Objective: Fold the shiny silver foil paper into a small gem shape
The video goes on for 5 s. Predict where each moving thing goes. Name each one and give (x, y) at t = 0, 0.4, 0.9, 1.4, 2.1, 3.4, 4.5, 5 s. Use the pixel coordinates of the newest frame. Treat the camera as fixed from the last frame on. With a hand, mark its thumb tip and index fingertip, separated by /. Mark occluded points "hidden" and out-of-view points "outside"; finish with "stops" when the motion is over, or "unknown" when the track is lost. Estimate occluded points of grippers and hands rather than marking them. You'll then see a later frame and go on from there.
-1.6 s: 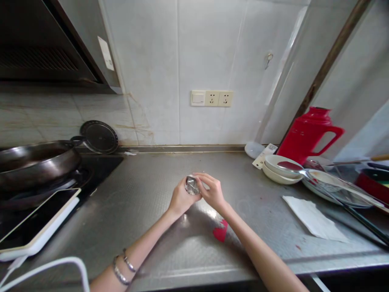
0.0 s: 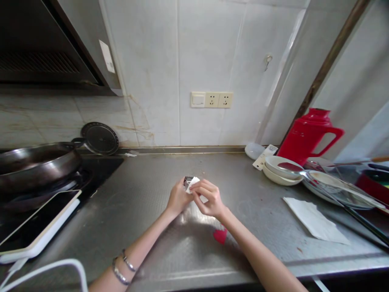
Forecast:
shiny silvery faceted gem-like block: (188, 182) (191, 185) (190, 183) (194, 184) (193, 186) (191, 190) hidden (193, 189)
small white paper piece: (193, 184) (206, 173) (194, 173) (198, 172) (197, 173) (187, 185) (186, 186) (190, 180)
left hand: (198, 192)/(193, 186) (202, 193)/(193, 184) (199, 192)/(194, 178) (205, 204)/(186, 169) (202, 199)/(191, 176) (199, 199)/(193, 180) unknown
right hand: (194, 194)/(189, 197) (211, 171)/(205, 172) (193, 188)/(190, 175) (196, 179)/(194, 173) (202, 174)/(198, 177) (196, 187)/(187, 185) (197, 190)/(186, 187) (198, 182)/(190, 181)

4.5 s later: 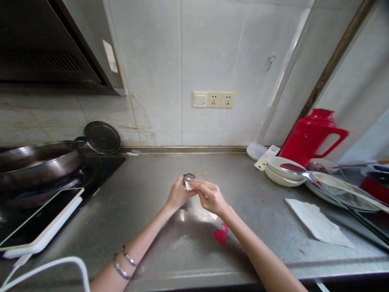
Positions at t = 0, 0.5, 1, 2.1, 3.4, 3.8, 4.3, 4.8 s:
shiny silvery faceted gem-like block: hidden (194, 189) (189, 180) (192, 184) (194, 187) (195, 189) (195, 191) (193, 186)
small white paper piece: (188, 186) (191, 179) (186, 188) (196, 172) (199, 173) (197, 175) (192, 180) (198, 174)
right hand: (198, 190)/(188, 187) (200, 181)/(191, 180) (195, 192)/(184, 190) (203, 175)/(198, 173) (200, 176)/(198, 178) (200, 177)/(195, 177) (201, 184)/(191, 181) (204, 179)/(195, 177)

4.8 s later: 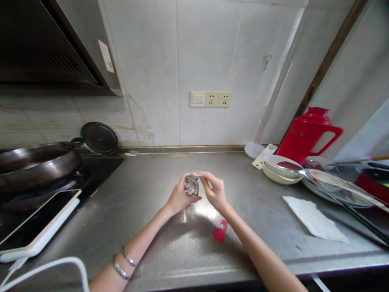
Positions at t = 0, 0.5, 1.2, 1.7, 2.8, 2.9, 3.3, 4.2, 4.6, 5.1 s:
shiny silvery faceted gem-like block: (191, 186) (194, 191) (190, 188) (191, 184) (191, 186) (191, 187) (185, 179) (186, 180) (191, 188) (186, 180)
small white paper piece: (196, 174) (192, 179) (187, 183) (197, 171) (189, 178) (189, 179) (185, 188) (187, 187) (188, 181) (184, 188)
left hand: (200, 198)/(191, 175) (202, 204)/(196, 181) (199, 197)/(191, 177) (202, 195)/(193, 179) (200, 195)/(193, 181) (200, 195)/(193, 182) (194, 191)/(188, 183) (196, 189)/(190, 184) (200, 196)/(193, 184) (194, 193)/(189, 184)
right hand: (202, 179)/(194, 177) (199, 180)/(194, 183) (196, 188)/(187, 190) (204, 175)/(197, 176) (199, 180)/(190, 180) (197, 182)/(188, 183) (194, 189)/(183, 192) (196, 186)/(187, 186) (196, 183)/(187, 183) (193, 187)/(185, 189)

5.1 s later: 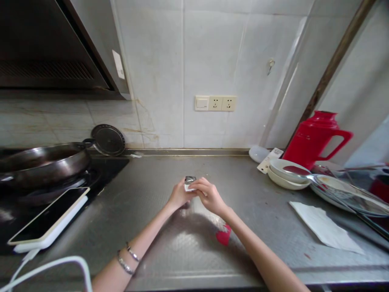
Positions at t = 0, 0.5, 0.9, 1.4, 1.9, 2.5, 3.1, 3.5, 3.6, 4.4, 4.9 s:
shiny silvery faceted gem-like block: (190, 181) (190, 183) (193, 183) (193, 185) (195, 187) (195, 185) (194, 187) (194, 187) (193, 186) (198, 193) (197, 190)
small white paper piece: (188, 188) (193, 175) (196, 172) (198, 174) (201, 174) (196, 174) (196, 176) (196, 176) (197, 177) (193, 182) (198, 176)
left hand: (198, 194)/(193, 186) (201, 189)/(196, 186) (200, 194)/(194, 176) (202, 197)/(193, 174) (205, 198)/(195, 177) (205, 196)/(194, 176) (205, 196)/(194, 178) (205, 195)/(194, 178) (204, 194)/(193, 178) (206, 203)/(200, 183) (207, 201)/(199, 183)
right hand: (197, 188)/(189, 189) (199, 193)/(192, 176) (193, 197)/(194, 173) (198, 183)/(194, 178) (203, 177)/(198, 177) (202, 180)/(195, 173) (204, 183)/(195, 176) (205, 184)/(196, 178) (205, 183)/(197, 179) (202, 185)/(194, 184) (204, 178)/(198, 178)

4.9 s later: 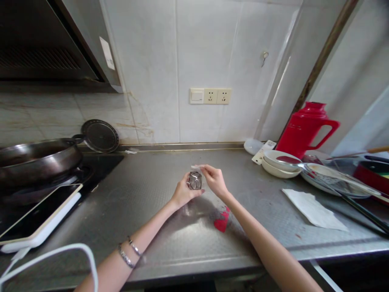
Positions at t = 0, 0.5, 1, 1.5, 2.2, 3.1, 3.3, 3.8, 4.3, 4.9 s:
shiny silvery faceted gem-like block: (194, 181) (191, 180) (191, 179) (189, 175) (185, 173) (190, 175) (192, 174) (192, 178) stops
small white paper piece: (195, 167) (189, 174) (188, 173) (188, 179) (187, 174) (191, 167) (193, 167) (199, 168) (194, 168) (191, 173)
left hand: (204, 191)/(196, 174) (202, 185)/(195, 177) (201, 187)/(196, 179) (199, 183)/(193, 178) (198, 178)/(193, 174) (196, 178)/(194, 174) (200, 192)/(187, 163) (202, 191)/(191, 168) (204, 192)/(194, 169) (203, 189)/(195, 172)
right hand: (201, 169)/(195, 169) (198, 178)/(188, 176) (197, 178)/(187, 175) (197, 177)/(189, 177) (197, 178)/(188, 175) (188, 187)/(190, 166) (190, 182)/(193, 165) (200, 169)/(196, 173) (200, 172)/(192, 169) (197, 176)/(187, 173)

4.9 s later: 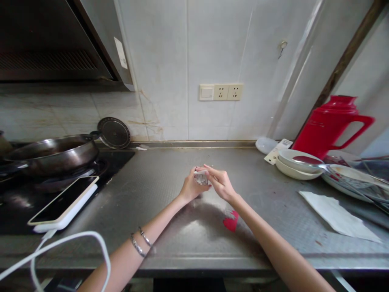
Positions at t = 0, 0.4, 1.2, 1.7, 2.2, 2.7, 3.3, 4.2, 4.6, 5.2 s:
small white paper piece: (200, 169) (197, 169) (208, 160) (203, 166) (196, 165) (197, 179) (200, 162) (208, 163) stops
right hand: (207, 172)/(197, 169) (205, 174)/(195, 170) (213, 163)/(206, 160) (209, 169)/(201, 167) (202, 171)/(193, 166) (206, 184)/(195, 180) (204, 168)/(198, 163) (209, 164)/(204, 169) (210, 167)/(202, 165) (212, 164)/(206, 163)

